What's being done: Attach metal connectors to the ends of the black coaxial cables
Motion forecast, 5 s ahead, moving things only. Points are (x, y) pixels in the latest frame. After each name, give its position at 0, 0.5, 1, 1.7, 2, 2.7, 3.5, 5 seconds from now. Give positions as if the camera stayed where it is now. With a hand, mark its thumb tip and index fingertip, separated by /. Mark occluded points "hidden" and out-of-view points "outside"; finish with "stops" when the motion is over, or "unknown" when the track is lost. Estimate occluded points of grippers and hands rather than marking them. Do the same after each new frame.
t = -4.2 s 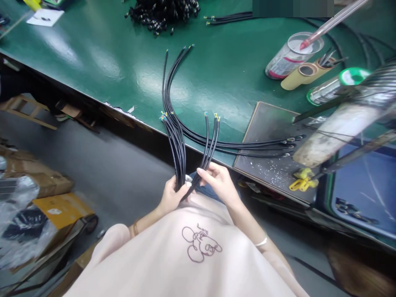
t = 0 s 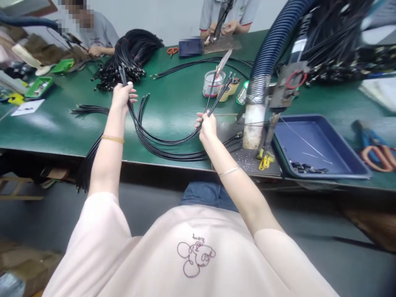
small loose bunch of black cables: (168, 142) (177, 145) (168, 142) stops
single black coaxial cable: hidden hidden hidden (200, 115) (218, 163) (189, 168) (188, 167) (184, 169)
thin silver solder wire: (306, 142) (306, 142) (306, 142) (303, 130) (335, 124) (308, 128) (281, 132) (278, 132)
left hand: (124, 89)/(133, 89) (162, 108)/(152, 98) (205, 128)/(206, 128) (219, 69)/(204, 68) (269, 188)/(292, 187) (267, 173)/(254, 175) (270, 174)/(263, 176) (264, 175)/(262, 179)
right hand: (201, 109)/(200, 110) (196, 122)/(205, 114) (242, 183)/(229, 178) (335, 156)/(325, 159) (384, 155)/(372, 149) unknown

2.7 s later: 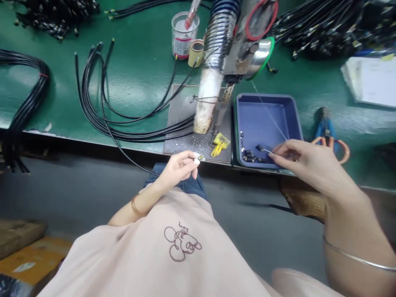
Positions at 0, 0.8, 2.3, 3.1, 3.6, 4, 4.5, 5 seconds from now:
thin silver solder wire: (260, 112) (233, 114) (231, 115) (232, 122) (234, 118) stops
left hand: (205, 162)/(199, 162) (211, 163)/(205, 163) (206, 163)/(205, 167) (207, 161)/(203, 161) (206, 156)/(203, 158) stops

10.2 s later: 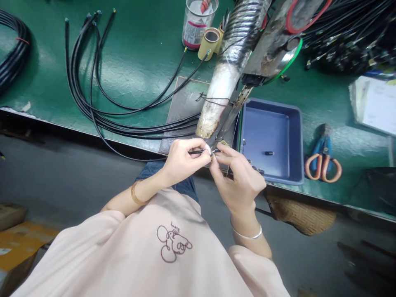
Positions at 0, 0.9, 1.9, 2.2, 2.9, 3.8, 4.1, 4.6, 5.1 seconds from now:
small black and metal connector: (216, 151) (211, 159) (215, 151) (216, 151) (216, 152) (215, 161) (217, 160) (216, 162) (215, 165)
left hand: (206, 155)/(206, 158) (202, 162)/(202, 165) (206, 155)/(209, 157) (206, 153)/(209, 157) (207, 154)/(209, 158) (200, 162)/(202, 167) (205, 163)/(206, 164) (205, 166)/(205, 167) (204, 168)/(204, 171)
right hand: (215, 156)/(212, 163) (214, 160)/(214, 166) (213, 155)/(213, 160) (213, 152)/(214, 159) (213, 157)/(215, 164) (230, 164)/(235, 161) (218, 161)/(220, 163) (223, 165)/(218, 161) (219, 165)/(212, 163)

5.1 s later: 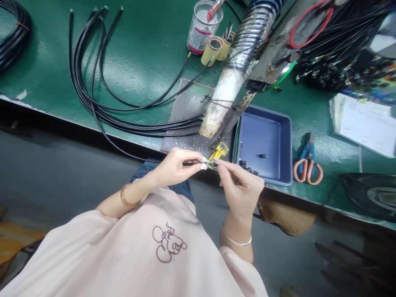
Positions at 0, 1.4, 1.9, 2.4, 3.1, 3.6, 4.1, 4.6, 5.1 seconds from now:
small black and metal connector: (215, 164) (217, 153) (217, 151) (216, 152) (218, 150) (213, 154) (217, 163) (214, 163) (213, 166)
left hand: (206, 166)/(205, 169) (206, 155)/(208, 158) (207, 153)/(207, 156) (206, 156)/(206, 160) (208, 154)/(208, 157) (202, 157)/(201, 162) (206, 163)/(205, 166) (203, 163)/(205, 165) (201, 168)/(200, 172)
right hand: (220, 164)/(213, 162) (216, 159)/(217, 165) (215, 156)/(217, 162) (215, 158)/(216, 164) (216, 158)/(216, 163) (215, 161)/(215, 164) (216, 160)/(215, 167) (212, 163)/(210, 164) (211, 165)/(209, 166)

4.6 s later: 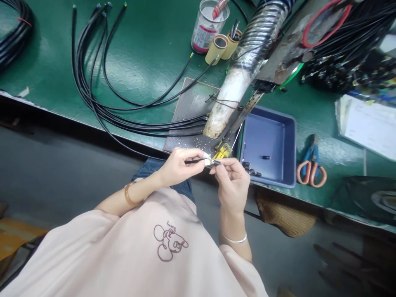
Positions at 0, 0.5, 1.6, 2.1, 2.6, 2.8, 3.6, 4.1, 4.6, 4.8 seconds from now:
thin silver solder wire: (244, 125) (244, 129) (253, 127) (250, 129) (248, 122) (250, 120) (248, 122) (250, 128) (244, 129) (257, 128)
small black and metal connector: (217, 163) (216, 167) (210, 168) (215, 158) (218, 151) (221, 150) (217, 152) (218, 161) (213, 165) (215, 161)
left hand: (206, 164)/(209, 166) (204, 169)/(204, 173) (200, 169)/(200, 173) (204, 160)/(203, 165) (212, 153)/(208, 158) (212, 152)/(209, 157) (208, 154)/(205, 158) (206, 163)/(204, 168) (206, 166)/(209, 168) (207, 163)/(206, 166)
right hand: (215, 163)/(213, 165) (215, 166)/(213, 167) (213, 169)/(210, 171) (229, 166)/(235, 163) (216, 157)/(216, 162) (218, 155)/(218, 160) (215, 159)/(216, 167) (235, 167)/(232, 167) (213, 166)/(212, 172) (243, 169)/(243, 166)

